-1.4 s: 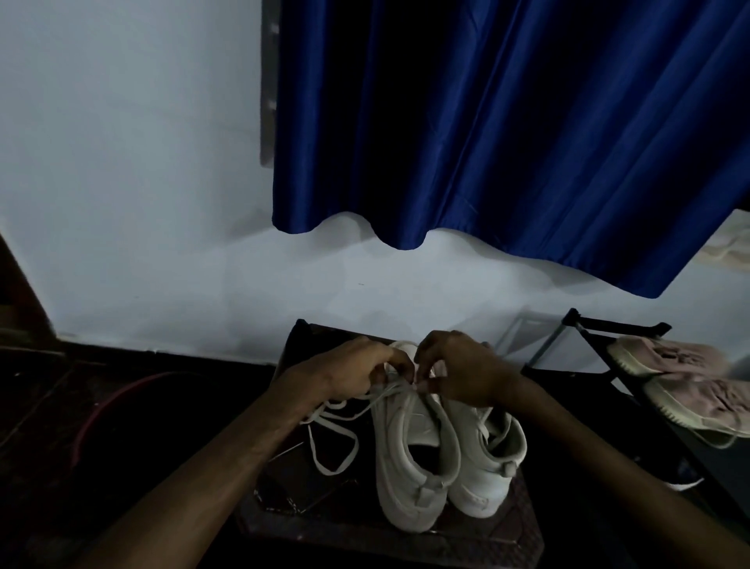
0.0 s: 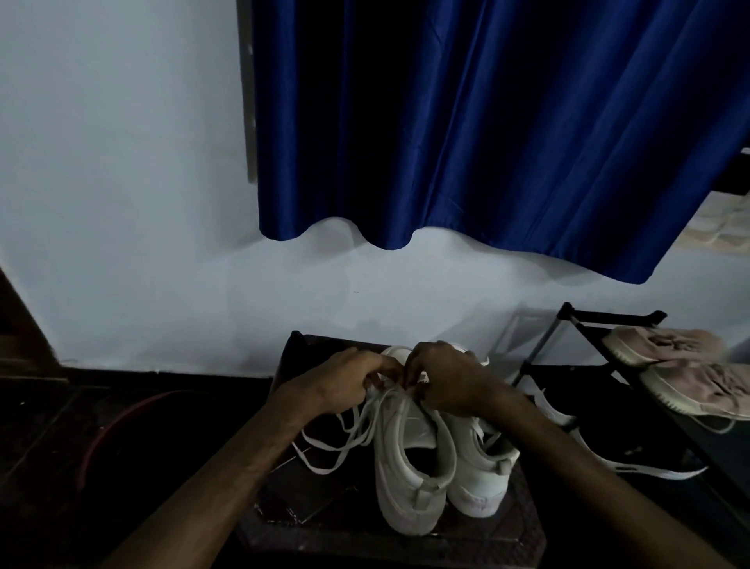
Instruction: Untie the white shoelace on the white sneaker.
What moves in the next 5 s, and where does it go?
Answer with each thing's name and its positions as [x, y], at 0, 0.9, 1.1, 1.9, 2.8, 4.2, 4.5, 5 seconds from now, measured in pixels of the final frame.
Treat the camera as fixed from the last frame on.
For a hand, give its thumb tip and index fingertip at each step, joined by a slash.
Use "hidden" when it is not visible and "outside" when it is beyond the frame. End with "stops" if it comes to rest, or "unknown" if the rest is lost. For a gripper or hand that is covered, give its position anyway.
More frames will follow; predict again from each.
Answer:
white shoelace: [357, 425] [386, 397] [380, 400] [412, 386] [368, 426] [373, 400] [367, 426] [364, 398]
left hand: [358, 381]/[408, 374] [362, 381]/[404, 384] [365, 383]/[405, 378] [378, 375]/[400, 369] [421, 378]/[425, 377] [386, 351]/[378, 357] [427, 381]/[419, 379] [358, 349]/[367, 339]
right hand: [412, 388]/[402, 384] [469, 366]/[470, 366] [421, 377]/[421, 372] [464, 265]/[457, 271] [448, 364]/[430, 362] [442, 367]/[424, 379] stops

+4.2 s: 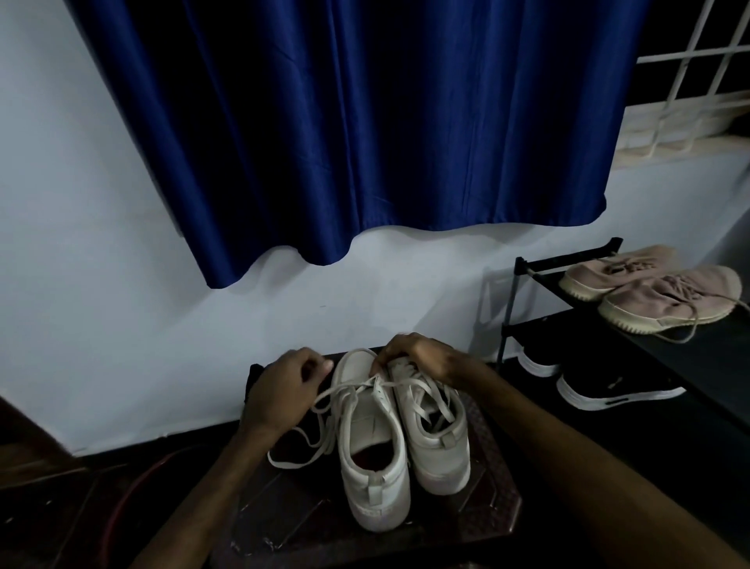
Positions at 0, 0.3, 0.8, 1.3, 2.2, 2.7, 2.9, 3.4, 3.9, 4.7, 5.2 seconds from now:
white shoelace: [328, 411] [323, 438] [320, 412] [321, 409] [319, 397] [278, 397] [347, 384] [308, 420] [280, 403] [277, 397] [380, 357]
left hand: [329, 361]/[326, 368] [373, 378]/[367, 378] [303, 367]/[310, 354] [293, 336]/[306, 334] [275, 325]/[275, 332] [368, 372]/[362, 372] [347, 379]/[340, 373] [309, 438]/[296, 445] [362, 404]/[360, 371] [362, 411]/[354, 379] [362, 412]/[352, 382]
right hand: [389, 359]/[373, 376] [389, 354]/[375, 379] [388, 357]/[374, 378] [389, 340]/[370, 370] [390, 340]/[373, 373] [391, 344]/[373, 372] [391, 343]/[369, 371] [367, 373]/[369, 373] [357, 388]/[362, 386] [362, 386]/[357, 381] [421, 301]/[409, 297]

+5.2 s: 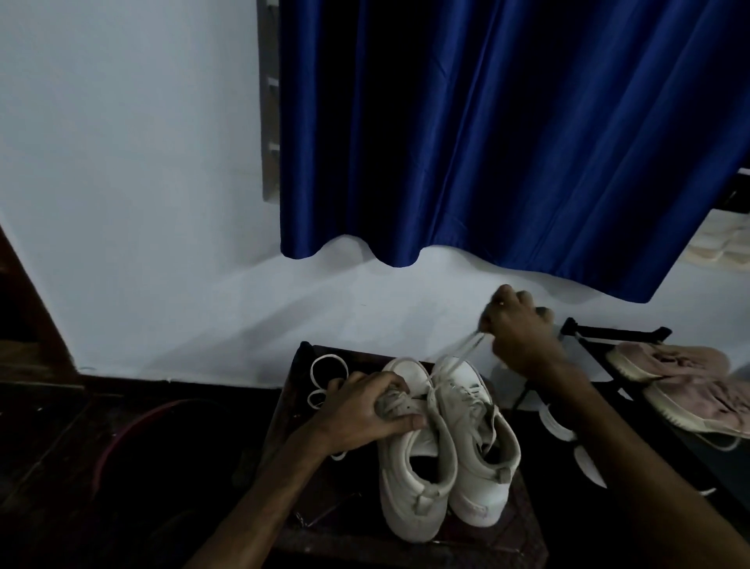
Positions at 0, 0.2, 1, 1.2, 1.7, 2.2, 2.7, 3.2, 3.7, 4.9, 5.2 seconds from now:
white shoelace: [436, 373] [429, 389] [392, 401] [391, 401] [392, 402] [389, 401] [425, 391] [394, 400] [423, 390] [392, 398] [465, 389]
right hand: [493, 333]/[481, 325] [449, 360]/[445, 349] [418, 389]/[411, 393] [415, 392]/[408, 390] [412, 390]/[408, 395] [413, 394]/[411, 399] [458, 363]/[452, 352] [414, 391]/[411, 387] [433, 367]/[410, 371] [416, 386]/[410, 389] [493, 345]/[483, 336]

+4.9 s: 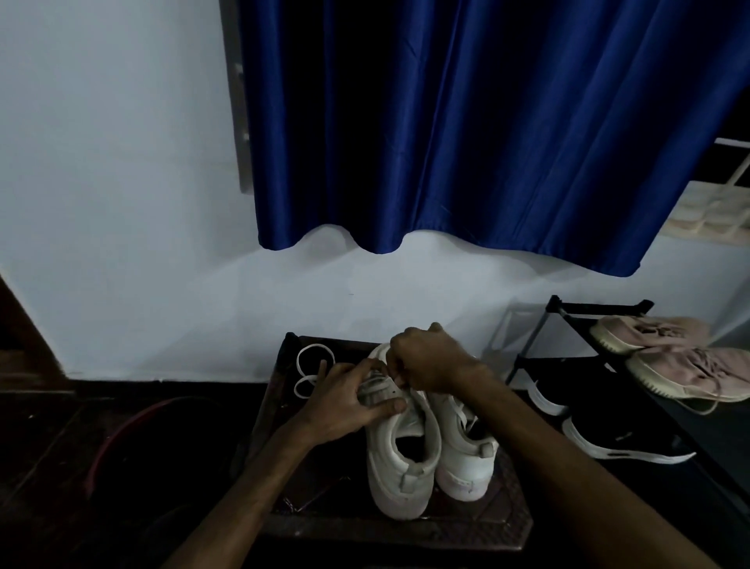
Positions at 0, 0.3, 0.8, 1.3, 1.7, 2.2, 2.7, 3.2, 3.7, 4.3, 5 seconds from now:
white shoelace: [377, 382] [450, 370] [317, 377] [329, 373] [401, 363] [407, 375] [352, 365] [416, 375] [346, 372] [321, 365] [333, 376]
left hand: [403, 403]/[390, 365] [404, 403]/[390, 373] [406, 376]/[406, 375] [417, 369]/[414, 369] [391, 353]/[394, 355] [410, 370]/[418, 360] [327, 313]/[336, 315] [412, 368]/[416, 363] [310, 331]/[317, 324] [413, 371]/[415, 366] [252, 300]/[260, 295]
right hand: [400, 369]/[395, 373] [475, 325]/[466, 317] [435, 359]/[406, 354] [419, 368]/[409, 358] [427, 373]/[402, 363] [429, 369]/[402, 362] [431, 369]/[403, 364] [430, 371]/[403, 361] [422, 371]/[403, 366] [425, 368]/[402, 361] [416, 381]/[400, 365]

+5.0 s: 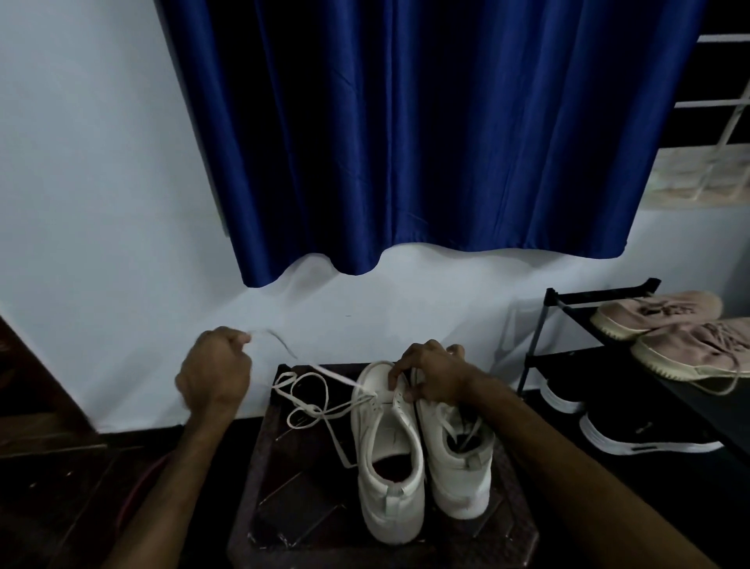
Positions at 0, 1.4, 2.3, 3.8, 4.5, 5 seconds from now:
white shoelace: [321, 404] [301, 407] [340, 467] [374, 368] [391, 372] [369, 400]
left hand: [232, 340]/[241, 334] [379, 408]/[361, 363] [389, 419]/[376, 381] [389, 417]/[374, 371] [388, 417]/[373, 369] [341, 379]/[345, 392]
right hand: [405, 398]/[388, 384] [381, 384]/[378, 381] [381, 390]/[383, 377] [379, 353]/[378, 354] [393, 358]/[389, 357] [395, 383]/[379, 390]

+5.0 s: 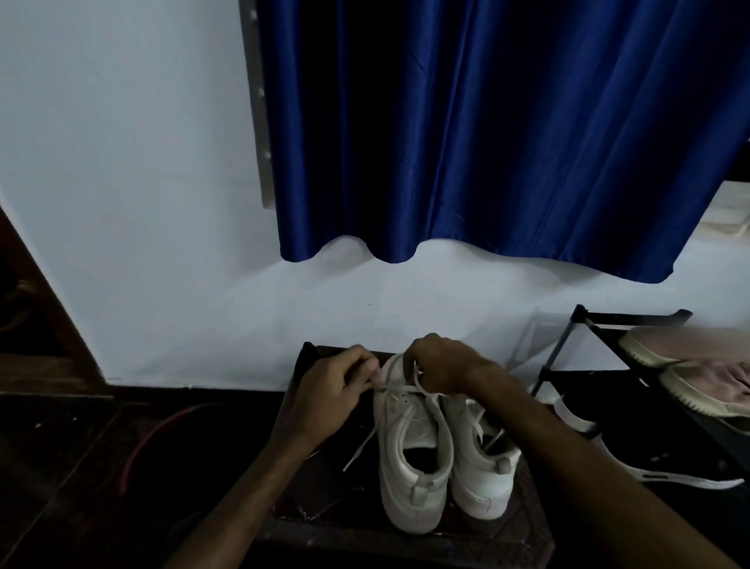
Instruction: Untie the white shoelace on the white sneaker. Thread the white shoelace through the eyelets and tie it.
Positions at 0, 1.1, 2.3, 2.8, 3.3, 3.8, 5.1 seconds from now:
white shoelace: [398, 388] [413, 384] [441, 342] [378, 320] [304, 443] [307, 434] [301, 417]
left hand: [376, 364]/[378, 377] [417, 394]/[401, 348] [391, 404]/[387, 388] [353, 416]/[353, 420] [285, 469]/[319, 438] [292, 442]/[289, 404] [293, 402]/[319, 398]
right hand: [424, 376]/[406, 380] [419, 377]/[403, 380] [453, 327]/[444, 326] [388, 305]/[365, 311] [329, 456]/[308, 426] [311, 434]/[343, 399] [306, 407]/[296, 419]

